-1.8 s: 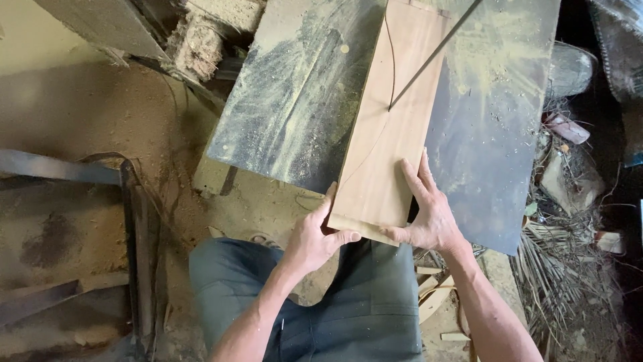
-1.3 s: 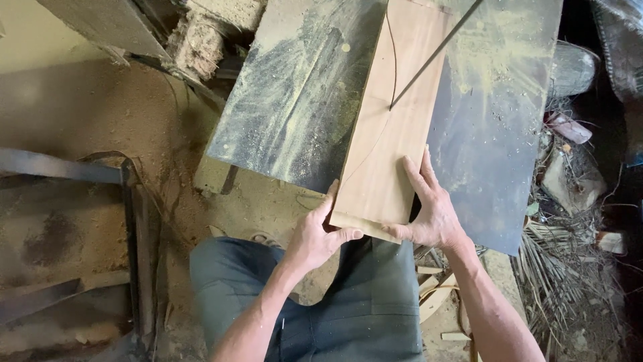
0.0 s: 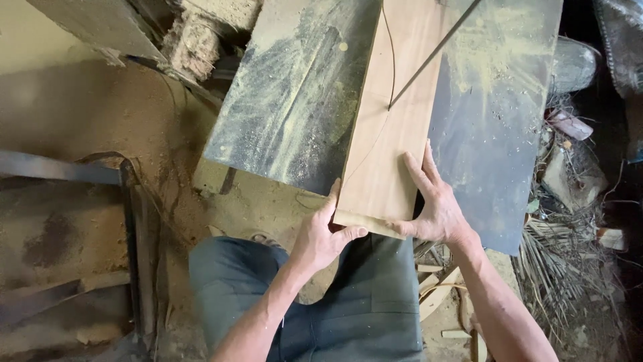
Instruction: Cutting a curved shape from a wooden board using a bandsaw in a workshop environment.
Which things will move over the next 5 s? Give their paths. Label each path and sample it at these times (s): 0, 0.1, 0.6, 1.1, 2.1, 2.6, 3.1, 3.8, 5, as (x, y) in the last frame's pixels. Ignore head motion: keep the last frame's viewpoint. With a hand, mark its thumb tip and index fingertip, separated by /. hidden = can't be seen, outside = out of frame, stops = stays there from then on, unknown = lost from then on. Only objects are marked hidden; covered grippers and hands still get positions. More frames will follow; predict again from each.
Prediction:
left hand: (366, 232)/(336, 183) (367, 232)/(337, 182) (370, 228)/(339, 184) (374, 228)/(341, 181) (379, 221)/(346, 176) (379, 220)/(344, 175) (380, 215)/(345, 172) (378, 214)/(344, 173) (390, 210)/(354, 170)
right hand: (387, 231)/(409, 155) (389, 230)/(409, 155) (391, 228)/(409, 152) (393, 227)/(410, 151) (397, 221)/(413, 146) (398, 219)/(414, 143) (397, 215)/(415, 144) (400, 213)/(418, 143) (407, 207)/(420, 138)

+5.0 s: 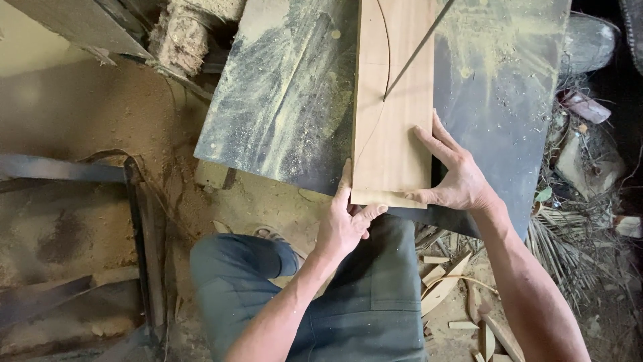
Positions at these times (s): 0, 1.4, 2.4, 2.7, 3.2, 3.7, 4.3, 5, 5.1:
wooden board: (394, 99) (395, 95) (395, 93) (394, 90) (398, 84) (397, 68) (397, 65) stops
left hand: (387, 205)/(350, 164) (394, 194)/(352, 157) (396, 190)/(356, 158) (396, 188)/(353, 156) (362, 196)/(354, 170) (366, 46)/(354, 43) (375, 48)/(355, 32) stops
right hand: (406, 202)/(418, 129) (411, 191)/(421, 128) (410, 183)/(425, 129) (410, 173)/(427, 127) (424, 139)/(429, 122) (424, 138)/(430, 120) (422, 135)/(430, 117) stops

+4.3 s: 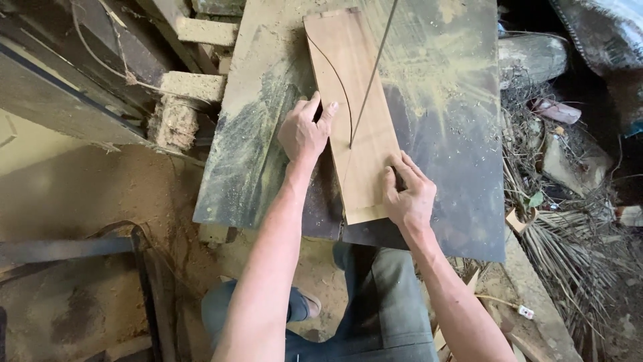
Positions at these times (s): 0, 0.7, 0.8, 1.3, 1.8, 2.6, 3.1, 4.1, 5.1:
left hand: (336, 105)/(318, 94) (337, 103)/(318, 93) (337, 104)/(318, 93) (337, 102)/(318, 91) (337, 102)/(318, 91) (337, 99)/(319, 89) (336, 98)/(318, 89) (329, 94)/(314, 86) (324, 93)/(311, 85)
right hand: (390, 171)/(393, 154) (389, 169)/(392, 152) (389, 169)/(391, 152) (390, 167)/(393, 151) (391, 163)/(394, 146) (394, 158)/(396, 143) (394, 155)/(396, 141) (392, 152)/(394, 138) (392, 149)/(394, 135)

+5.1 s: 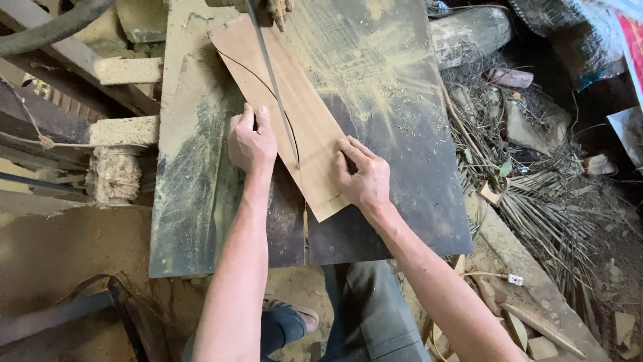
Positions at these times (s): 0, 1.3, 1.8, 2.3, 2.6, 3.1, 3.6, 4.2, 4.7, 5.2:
wooden board: (294, 117) (297, 116) (297, 115) (298, 114) (299, 114) (299, 112) (302, 107) (303, 105) (306, 100) (307, 98)
left hand: (262, 111)/(249, 105) (266, 105)/(253, 100) (265, 103)/(252, 98) (263, 101)/(253, 96) (262, 100)/(255, 96) (267, 99)/(256, 92) (268, 95)/(262, 102) (269, 94)/(256, 89) (271, 90)/(257, 85) (277, 86)/(264, 80)
right hand: (340, 156)/(339, 143) (341, 154)/(340, 143) (342, 152)/(339, 142) (341, 149)/(340, 138) (340, 148)/(340, 138) stops

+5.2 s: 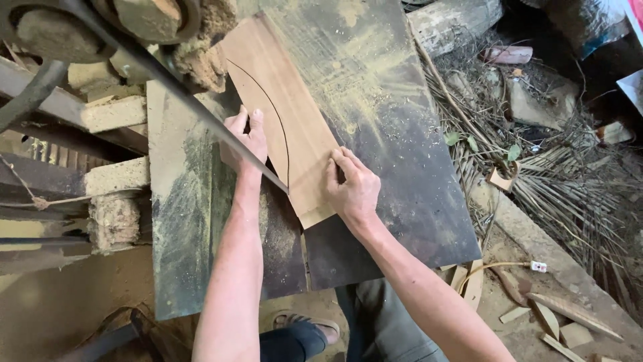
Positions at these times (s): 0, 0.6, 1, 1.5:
wooden board: (289, 121) (290, 117) (299, 87) (311, 76)
curved wooden offcut: hidden (265, 120) (270, 121) (244, 144)
left hand: (258, 112)/(245, 107) (260, 108)/(248, 102) (260, 96)/(255, 85) (259, 140)/(240, 114)
right hand: (331, 164)/(330, 153) (332, 158)/(331, 149) (340, 120)/(342, 120) (312, 132)/(355, 85)

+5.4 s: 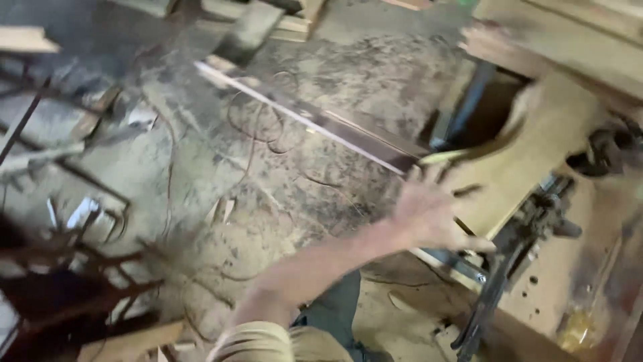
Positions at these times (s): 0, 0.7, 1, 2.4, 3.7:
wooden board: (517, 156) (486, 194) hidden hidden hidden
white power strip with orange cord: hidden (313, 126) (313, 126) (313, 126) (248, 141)
left hand: (496, 257)/(488, 192) (261, 292)/(263, 291) (230, 292)/(230, 293) (241, 236)/(237, 241) (237, 185)/(239, 193)

